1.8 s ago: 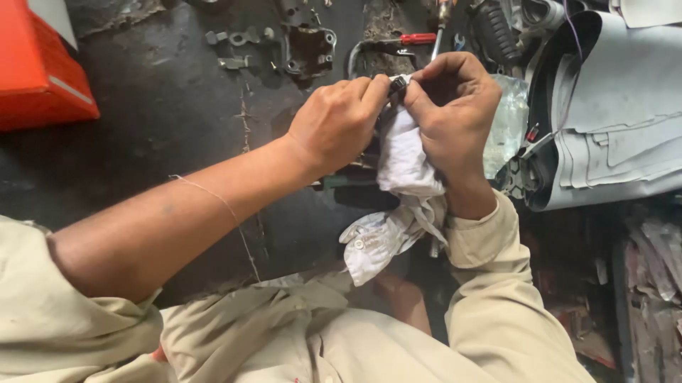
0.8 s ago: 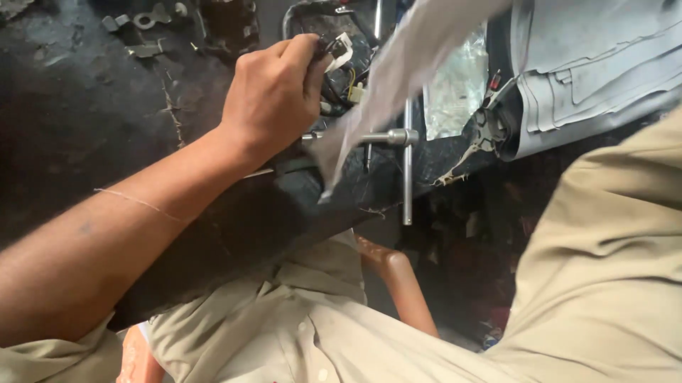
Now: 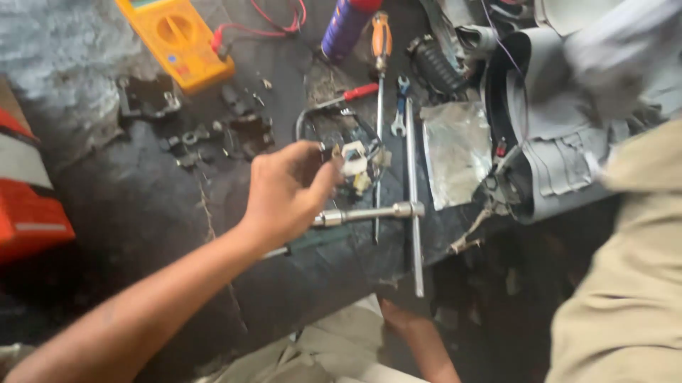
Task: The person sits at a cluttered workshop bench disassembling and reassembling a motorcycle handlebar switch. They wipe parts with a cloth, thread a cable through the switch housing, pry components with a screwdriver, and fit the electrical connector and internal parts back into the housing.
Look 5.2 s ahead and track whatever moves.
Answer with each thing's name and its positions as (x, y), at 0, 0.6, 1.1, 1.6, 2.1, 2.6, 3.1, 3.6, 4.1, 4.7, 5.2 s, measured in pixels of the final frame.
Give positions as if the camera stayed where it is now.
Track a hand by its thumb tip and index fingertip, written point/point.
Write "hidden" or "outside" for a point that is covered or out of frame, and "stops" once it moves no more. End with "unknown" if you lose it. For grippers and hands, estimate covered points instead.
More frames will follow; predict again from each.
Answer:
white cloth rag: (623, 48) (581, 44) (537, 41) hidden hidden hidden hidden hidden hidden hidden (562, 86)
switch wiring harness with white connectors: (353, 157) (354, 143) (345, 131) (326, 129) (324, 143) (327, 140) (327, 145) (339, 176) (329, 172) (322, 160) (347, 199)
left hand: (336, 161)/(334, 164) (316, 168)/(334, 167) (319, 171)/(322, 159) (304, 179)/(305, 167) (310, 199)/(311, 192) (309, 184)/(309, 161) (308, 189)/(315, 180) (305, 188)/(313, 186) (299, 180)/(307, 181) (294, 180)/(307, 184) (278, 185)/(292, 186)
right hand: (415, 211)/(412, 202) (363, 169)/(374, 128) (328, 164)/(333, 139) (322, 176)/(320, 154) (329, 186)/(324, 167) (334, 188)/(327, 164) (329, 193)/(326, 172) (333, 196)/(326, 169) (322, 190)/(320, 169) (311, 199)/(314, 167) (596, 80)/(615, 73)

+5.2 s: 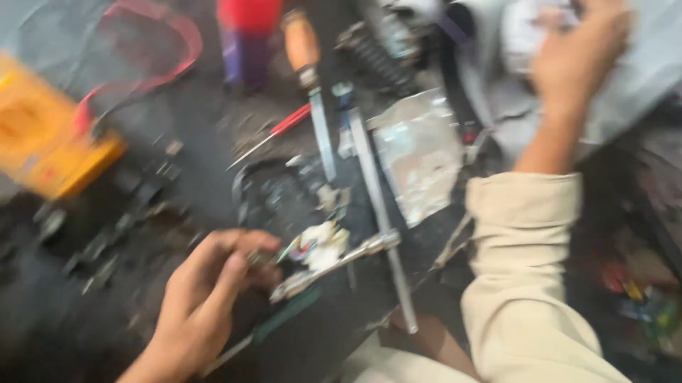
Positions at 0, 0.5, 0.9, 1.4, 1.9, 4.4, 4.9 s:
white cloth rag: (527, 37) (359, 174) (327, 186) (400, 114) (460, 54) stops
switch wiring harness with white connectors: (320, 243) (314, 230) (264, 226) (309, 217) (312, 222) hidden hidden
left hand: (236, 254)/(254, 247) (248, 255)/(262, 247) (248, 252)/(261, 245) (233, 236)/(246, 228) (237, 249)/(250, 238) unknown
right hand: (564, 24)/(584, 12) (395, 163)/(388, 139) (282, 277)/(247, 259) unknown

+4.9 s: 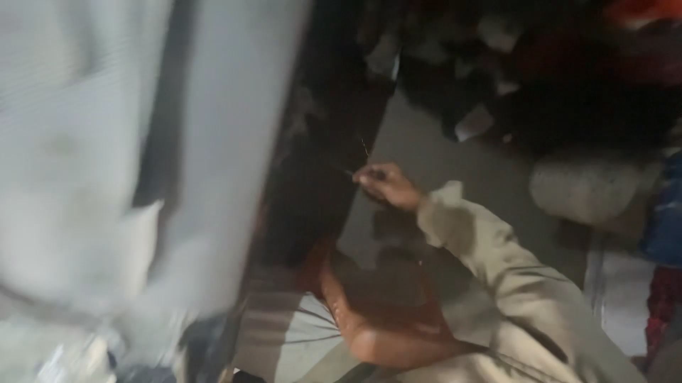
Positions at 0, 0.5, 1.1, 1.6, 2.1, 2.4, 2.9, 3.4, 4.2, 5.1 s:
switch wiring harness with white connectors: hidden (96, 302) outside outside outside outside outside outside outside outside
thin steel cable: (357, 172) (377, 266) outside outside outside outside outside outside outside outside
right hand: (360, 178)/(357, 180) (396, 262)/(383, 253) outside outside outside outside outside outside outside outside

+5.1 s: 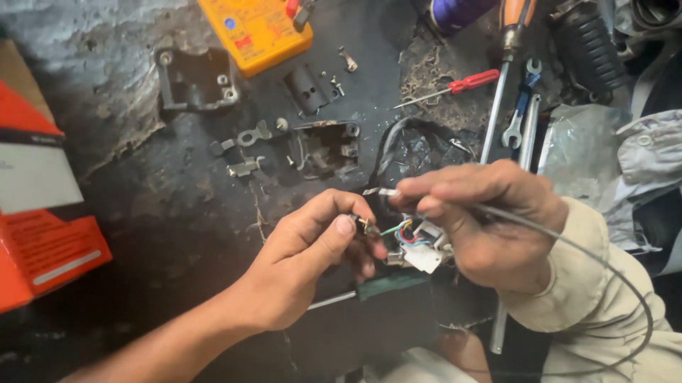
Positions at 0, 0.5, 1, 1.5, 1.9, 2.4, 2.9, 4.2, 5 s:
switch wiring harness with white connectors: (418, 243) (401, 262) (398, 262) (393, 261) (395, 262) (379, 255) (404, 265) (401, 270) (416, 259)
thin steel cable: (581, 247) (513, 312) (505, 315) (494, 319) (495, 310) (480, 350) (549, 246) (529, 316) (565, 262)
left hand: (346, 220)/(369, 222) (344, 220)/(365, 230) (342, 225)/(366, 230) (340, 228)/(360, 226) (340, 230)/(359, 227) (339, 231)/(356, 229) (334, 227)/(359, 232) (331, 228)/(350, 231) (329, 230)/(349, 233)
right hand: (435, 205)/(445, 195) (411, 252)/(417, 246) (407, 256)/(410, 248) (406, 272)/(406, 252) (403, 246)/(399, 245) (396, 277)/(402, 267) (405, 234)/(415, 226) (407, 258)/(404, 256) (439, 239)/(451, 234)

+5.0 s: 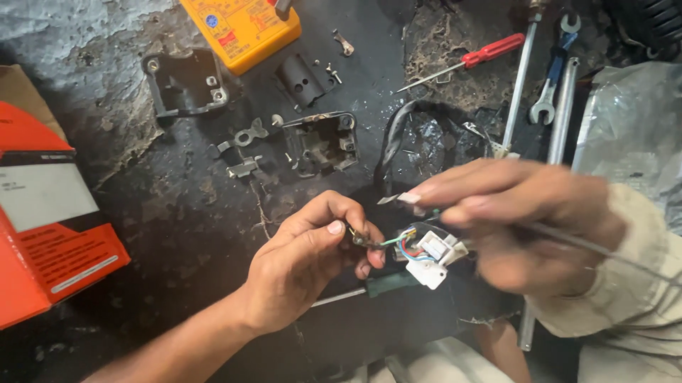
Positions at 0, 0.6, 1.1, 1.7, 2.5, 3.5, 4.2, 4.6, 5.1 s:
switch wiring harness with white connectors: (428, 251) (425, 241) (425, 255) (417, 270) (387, 348) (438, 260) (410, 255) (405, 266) (398, 279)
thin steel cable: (591, 247) (570, 228) (606, 238) (555, 368) hidden hidden hidden hidden hidden
black switch housing half: (321, 144) (321, 144) (321, 144) (321, 144) (321, 144) (310, 189) (327, 245) (335, 236) (326, 235)
left hand: (335, 226)/(356, 228) (328, 245)/(347, 208) (327, 248)/(345, 237) (322, 268)/(343, 250) (302, 317)/(319, 297) (264, 252)/(235, 196) (286, 294)/(295, 240) (318, 297)/(304, 259) (318, 291)/(302, 266)
right hand: (449, 229)/(457, 223) (490, 221)/(502, 192) (520, 177)/(548, 152) (459, 303)/(445, 289) outside/(372, 350) (398, 253)/(389, 236) (372, 273)/(359, 259) (368, 280)/(357, 268) (362, 306)/(347, 273)

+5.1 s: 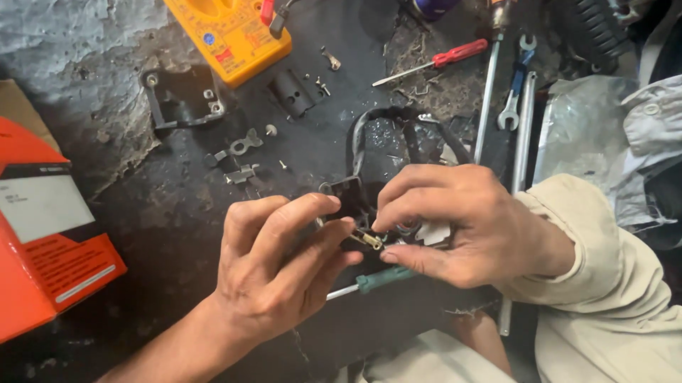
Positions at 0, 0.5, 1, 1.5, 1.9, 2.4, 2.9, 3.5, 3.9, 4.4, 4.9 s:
switch wiring harness with white connectors: (426, 229) (422, 199) (399, 211) (393, 209) (388, 203) (373, 193) (381, 194) (414, 205) (408, 207) (411, 218) (400, 221)
black switch housing half: (347, 211) (357, 224) (355, 232) (350, 231) (344, 226) (338, 226) (348, 223) (343, 225) (342, 220) (342, 207) (353, 208)
left hand: (355, 245)/(343, 220) (328, 250)/(344, 197) (342, 252)/(352, 209) (354, 250)/(351, 206) (355, 252)/(347, 203) (350, 251)/(339, 200) (327, 252)/(337, 202) (335, 236)/(348, 212) (336, 238)/(353, 209) (326, 250)/(342, 215) (328, 259)/(340, 227)
right hand: (395, 257)/(382, 226) (402, 234)/(378, 221) (395, 235)/(372, 229) (398, 237)/(368, 224) (394, 230)/(362, 216) (380, 227)/(363, 221) (377, 232)/(363, 222) (390, 232)/(379, 219) (381, 214)/(388, 215) (420, 215)/(398, 207) (392, 244)/(373, 199)

